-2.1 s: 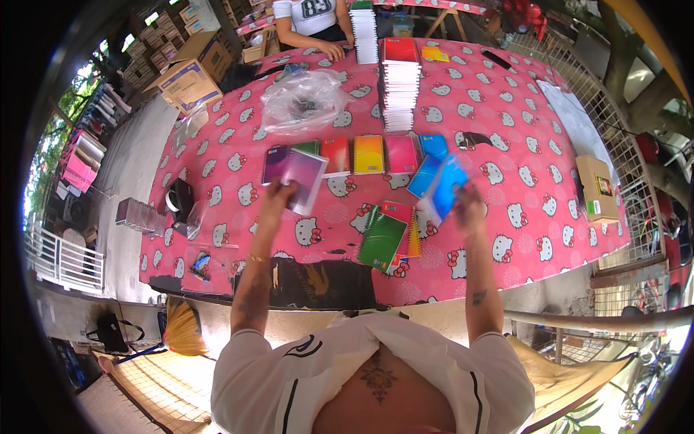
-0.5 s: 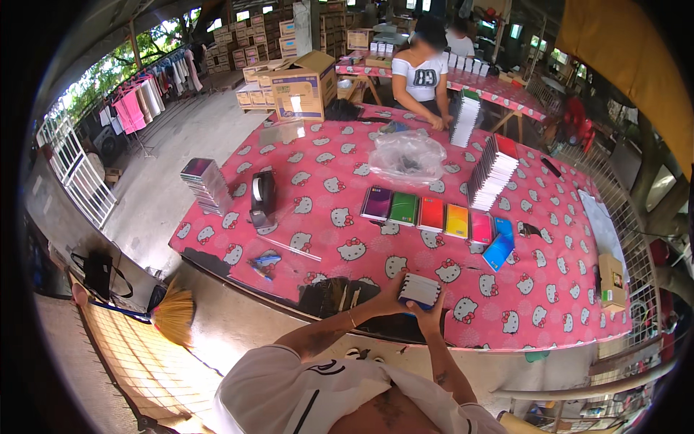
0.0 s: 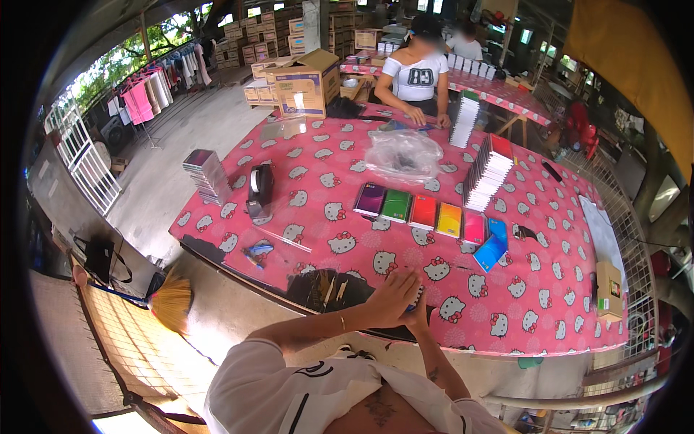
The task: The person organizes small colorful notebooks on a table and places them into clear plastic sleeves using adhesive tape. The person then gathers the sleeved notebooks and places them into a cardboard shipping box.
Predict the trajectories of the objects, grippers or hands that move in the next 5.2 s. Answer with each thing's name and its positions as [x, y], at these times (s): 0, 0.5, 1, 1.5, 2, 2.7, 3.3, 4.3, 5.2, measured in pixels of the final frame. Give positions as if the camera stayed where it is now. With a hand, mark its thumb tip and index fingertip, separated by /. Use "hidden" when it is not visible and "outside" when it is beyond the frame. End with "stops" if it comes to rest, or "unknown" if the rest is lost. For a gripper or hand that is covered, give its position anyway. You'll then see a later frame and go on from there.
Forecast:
stack of small spiral notebooks: [413, 301] [371, 288] [255, 254] [332, 243] [323, 242] stops
clear plastic wrapping sheet: hidden [284, 231] [289, 232] [320, 243] [316, 246] [312, 241] stops
left hand: [414, 318]/[422, 276] [373, 301]/[360, 272] [247, 244]/[250, 243] [327, 229]/[319, 238] [293, 255]/[289, 250] [287, 272]/[290, 270] [298, 227]/[298, 228] [301, 232]/[303, 234] [299, 234]/[302, 234]
right hand: [394, 301]/[410, 283] [366, 304]/[377, 276] [305, 271]/[317, 240] [340, 284]/[355, 250] [345, 288]/[359, 254] [323, 282]/[324, 278] [351, 258]/[351, 259] [354, 252]/[350, 256] [349, 251]/[347, 253]

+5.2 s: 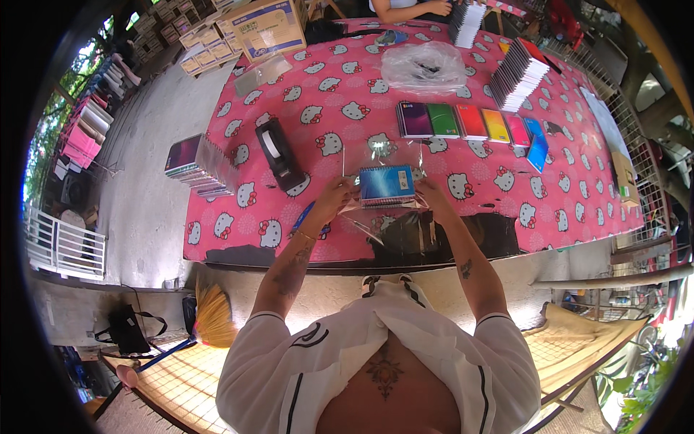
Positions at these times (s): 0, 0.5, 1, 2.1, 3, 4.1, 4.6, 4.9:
left hand: [352, 184]/[354, 183] [351, 169]/[347, 175] [382, 152]/[381, 149] [379, 189]/[380, 182] [287, 180]/[270, 176] [382, 191]/[366, 196] [375, 199]/[372, 188] [325, 176]/[317, 167]
right hand: [417, 183]/[413, 186] [373, 218]/[376, 195] [374, 220]/[374, 196] [391, 189]/[389, 172] [392, 209]/[390, 189] [390, 212]/[390, 190] [388, 139]/[385, 157] [408, 167]/[398, 146]

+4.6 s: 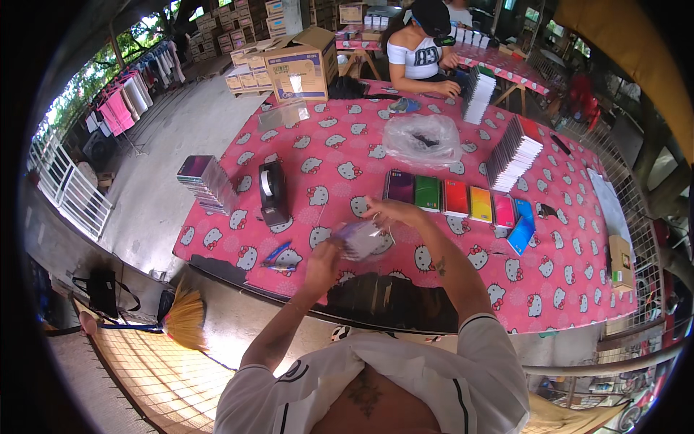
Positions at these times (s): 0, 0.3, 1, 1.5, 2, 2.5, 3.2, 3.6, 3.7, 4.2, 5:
left hand: [348, 250]/[347, 240] [313, 219]/[308, 208] [284, 207]/[280, 207] [335, 223]/[341, 219] [366, 229]/[367, 201] [350, 232]/[353, 218] [354, 226]/[351, 221] [339, 206]/[338, 202] [293, 192]/[286, 190] [266, 218]/[265, 220] [373, 235]/[370, 208]
right hand: [374, 200]/[372, 216] [380, 228]/[378, 208] [347, 240]/[350, 225] [355, 238]/[357, 215] [360, 263]/[355, 241] [361, 234]/[358, 218] [361, 234]/[366, 222] [366, 233]/[369, 219] [363, 230]/[366, 219] [362, 230]/[360, 221] [389, 245]/[389, 242]

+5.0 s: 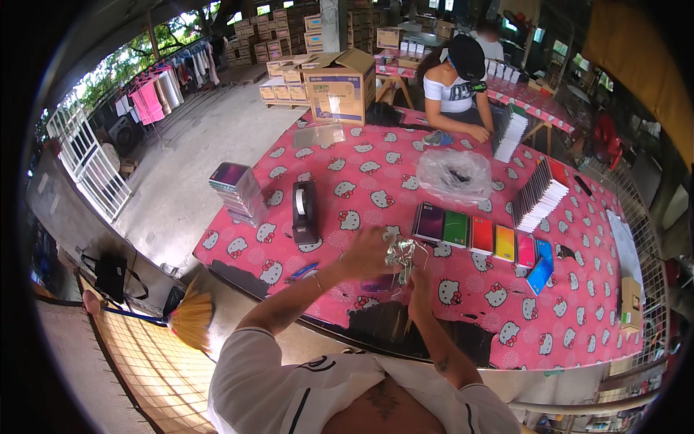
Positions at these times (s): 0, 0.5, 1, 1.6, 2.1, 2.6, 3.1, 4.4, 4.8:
stack of small spiral notebooks: [382, 271] [378, 274] [366, 274] [353, 278] [373, 278] [379, 273] [377, 280] [394, 278] [381, 274]
clear plastic wrapping sheet: [382, 269] [380, 268] [375, 273] [367, 276] [381, 276] [381, 269] [373, 276] [386, 274] [377, 270]
left hand: [387, 266]/[386, 239] [361, 291]/[346, 263] [297, 225]/[296, 226] [345, 256]/[352, 250] [375, 265]/[381, 264] [370, 264]/[375, 247] [368, 276]/[373, 267] [380, 260]/[379, 254] [374, 254]/[375, 252]
right hand: [402, 276]/[402, 273] [379, 283]/[385, 263] [382, 266]/[389, 248] [360, 277]/[367, 260] [381, 303]/[388, 276] [385, 269]/[390, 250] [378, 283]/[384, 264] [389, 268]/[395, 256] [389, 266]/[394, 254]

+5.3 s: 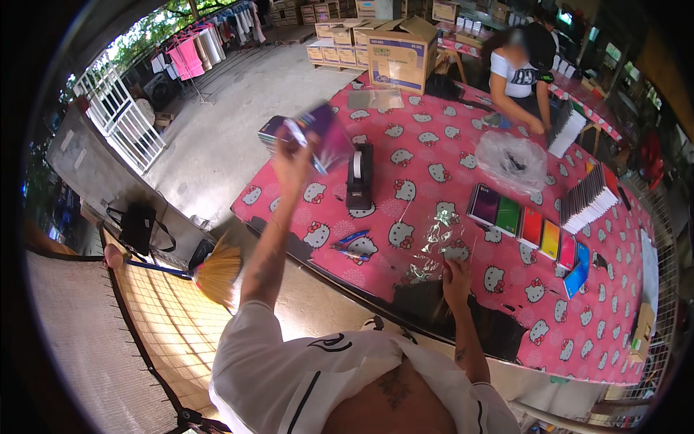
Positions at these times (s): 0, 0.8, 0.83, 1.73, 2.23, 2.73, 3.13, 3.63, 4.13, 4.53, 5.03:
stack of small spiral notebooks: [320, 137] [292, 118] stops
stack of small spiral notebooks: hidden hidden hidden [534, 310] [540, 312] [540, 311] [541, 316] [536, 312] [533, 324] [529, 320] [535, 314]
blue spiral notebook: [576, 279] [589, 274] [590, 273] [599, 306] [599, 306] [599, 306] [599, 306] [599, 306] [599, 306] [599, 306] hidden
red spiral notebook: [531, 228] [531, 228] [531, 228] [540, 224] [556, 314] [559, 321] [559, 321] [559, 321] hidden hidden hidden
yellow spiral notebook: [551, 240] [551, 240] [551, 240] [543, 232] [543, 312] [515, 307] [515, 307] [515, 307] hidden hidden hidden
green spiral notebook: hidden [528, 218] [528, 218] [528, 218] [528, 218] [515, 209] [550, 304] [538, 306] hidden hidden hidden
pink spiral notebook: hidden hidden hidden hidden hidden hidden [564, 247] [571, 252] [558, 301] [551, 300] [557, 300]
yellow spiral notebook: hidden hidden hidden hidden [544, 235] [544, 235] [544, 235] [558, 239] [581, 331] [601, 317] [601, 317]
purple spiral notebook: hidden [500, 206] [500, 206] [500, 206] [500, 206] [500, 206] [500, 206] [500, 206] [500, 206] [488, 202] [572, 259]
left hand: [322, 143]/[303, 136] [525, 270]/[532, 254] [533, 274]/[540, 259] [523, 243]/[532, 230] [551, 297]/[549, 289] [503, 204]/[502, 203] [540, 314]/[550, 304] [533, 251]/[540, 242] [561, 310]/[558, 303] [481, 207]/[469, 196] [543, 254]/[548, 246]
right hand: [449, 270]/[450, 259] [563, 273]/[574, 270] [562, 272]/[574, 268] [542, 251]/[543, 240] [556, 300]/[557, 293] [542, 249]/[542, 239] [554, 307]/[552, 301] [569, 271]/[570, 264] [555, 314]/[557, 307] [538, 313]/[552, 304] [554, 302]/[558, 305]

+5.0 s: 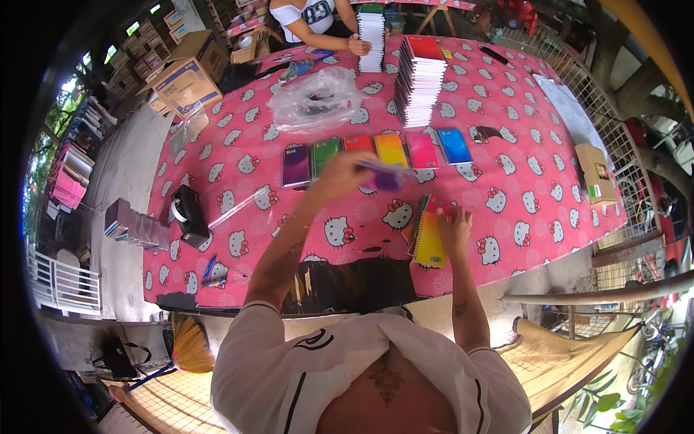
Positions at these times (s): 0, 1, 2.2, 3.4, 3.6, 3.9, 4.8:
stack of small spiral notebooks: [432, 231] [364, 247] [317, 242] [297, 239] [297, 239] [292, 241] [292, 241]
clear plastic wrapping sheet: hidden hidden hidden [296, 245] [297, 249] [290, 245] [291, 230]
purple spiral notebook: [385, 174] [345, 261] hidden hidden hidden hidden hidden
left hand: [368, 180]/[371, 167] [351, 278]/[339, 249] [318, 263]/[292, 221] [278, 237]/[282, 248] [282, 236]/[274, 248] [260, 236]/[263, 247] [270, 207]/[271, 205]
right hand: [440, 212]/[452, 209] [375, 230]/[365, 212] [305, 266]/[308, 230] [319, 324]/[312, 302] [324, 264]/[322, 249] [310, 236]/[313, 239] [281, 282]/[279, 260]

